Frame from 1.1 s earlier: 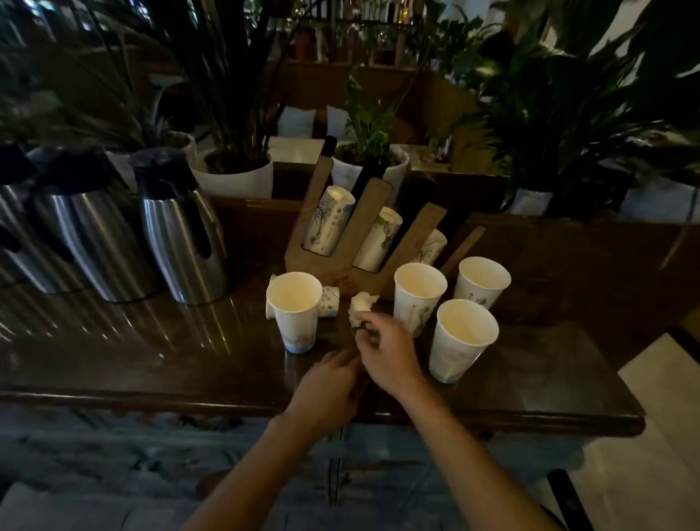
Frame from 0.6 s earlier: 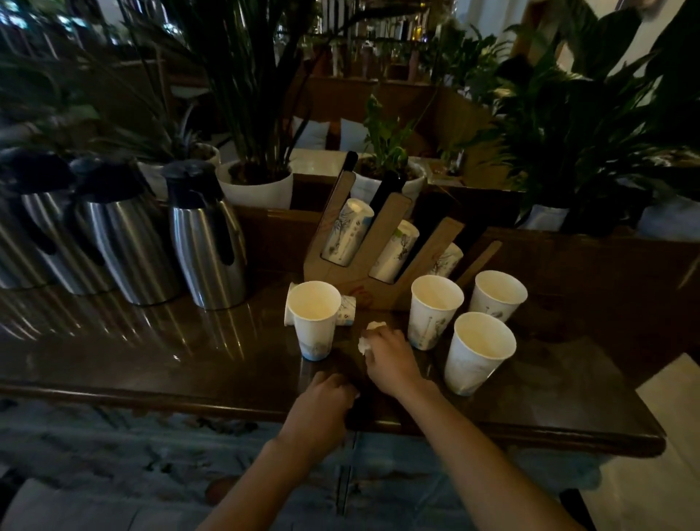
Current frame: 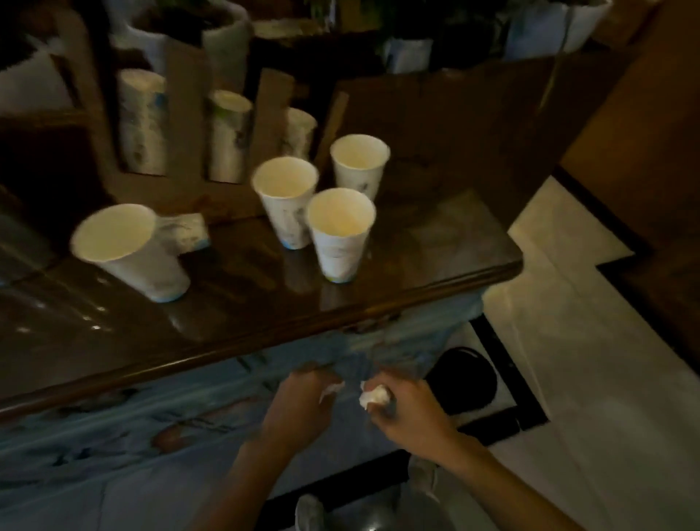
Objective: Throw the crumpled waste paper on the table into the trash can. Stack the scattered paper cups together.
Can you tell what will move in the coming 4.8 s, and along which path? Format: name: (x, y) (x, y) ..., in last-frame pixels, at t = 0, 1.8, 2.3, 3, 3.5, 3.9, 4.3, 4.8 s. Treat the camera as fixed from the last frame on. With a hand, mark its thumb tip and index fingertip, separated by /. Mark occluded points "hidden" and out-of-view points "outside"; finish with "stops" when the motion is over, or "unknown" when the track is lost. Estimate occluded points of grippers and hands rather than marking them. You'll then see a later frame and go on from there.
crumpled white paper ball: (375, 396) (478, 373) hidden hidden hidden hidden hidden hidden
small crumpled paper scrap: (331, 390) (473, 376) hidden hidden hidden hidden hidden hidden
white printed paper cup: (133, 253) (133, 253) (133, 253) (133, 253) (95, 265) (65, 286) (177, 248) (195, 255)
white printed paper cup: (182, 233) (182, 233) (182, 233) (182, 233) (152, 231) (123, 211) (129, 139) (158, 200)
left hand: (330, 388)/(338, 392) (440, 448)/(430, 448) unknown
right hand: (371, 407)/(367, 393) (483, 470)/(481, 467) unknown

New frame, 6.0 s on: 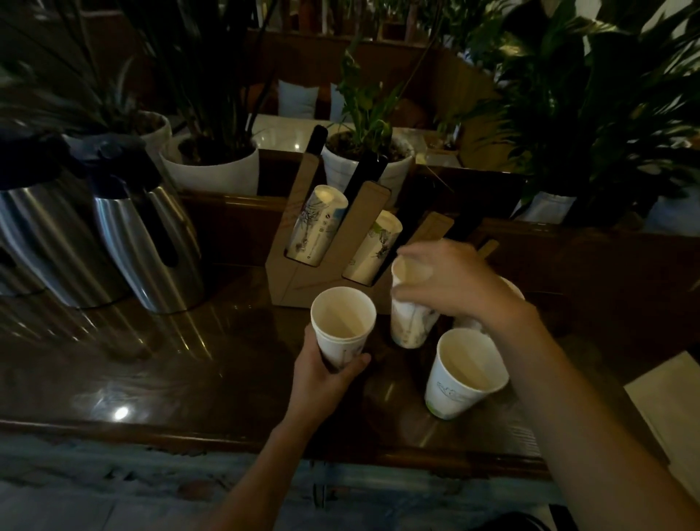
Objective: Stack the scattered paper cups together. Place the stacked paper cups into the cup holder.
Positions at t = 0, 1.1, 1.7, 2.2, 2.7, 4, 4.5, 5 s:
white printed paper cup: (342, 342) (361, 354) (364, 351) (376, 352) (379, 353) (362, 357) (303, 268) (439, 148)
white printed paper cup: (343, 315) (362, 345) (364, 340) (376, 340) (379, 342) hidden hidden hidden
white printed paper cup: (412, 304) (365, 320) (365, 318) (379, 333) (381, 337) hidden hidden hidden
white printed paper cup: (464, 373) (464, 373) (425, 269) (386, 317) (383, 313) hidden hidden hidden
white printed paper cup: (506, 293) (506, 293) (506, 293) (506, 293) (487, 323) (366, 311) hidden hidden
left hand: (368, 362)/(331, 312) (382, 370)/(354, 324) (388, 369)/(362, 322) (403, 363)/(371, 315) (409, 367)/(373, 318) (392, 372)/(365, 326) (342, 342)/(298, 270) (337, 225)/(307, 146)
right hand: (392, 290)/(398, 244) (465, 402)/(425, 313) (409, 223)/(437, 218) (345, 284)/(392, 287) (456, 279)/(485, 270) (340, 336)/(350, 287) (336, 300)/(331, 289) (436, 134)/(499, 116)

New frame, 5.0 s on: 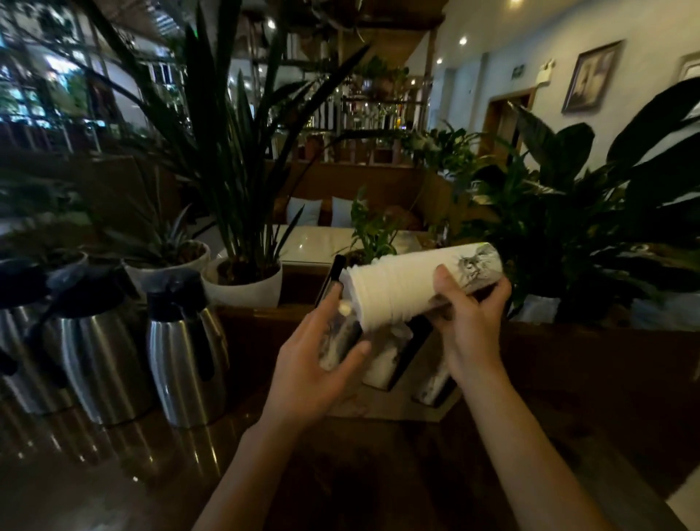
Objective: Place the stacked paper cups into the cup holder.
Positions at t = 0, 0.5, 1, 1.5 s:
white printed paper cup: (440, 278) (363, 256) (379, 251) (395, 256)
left hand: (367, 348)/(341, 287) (338, 455)/(324, 419) (338, 314)/(336, 286) (357, 395)/(355, 377)
right hand: (438, 274)/(482, 256) (344, 266)/(385, 228) (362, 254)/(411, 228) (371, 267)/(417, 234)

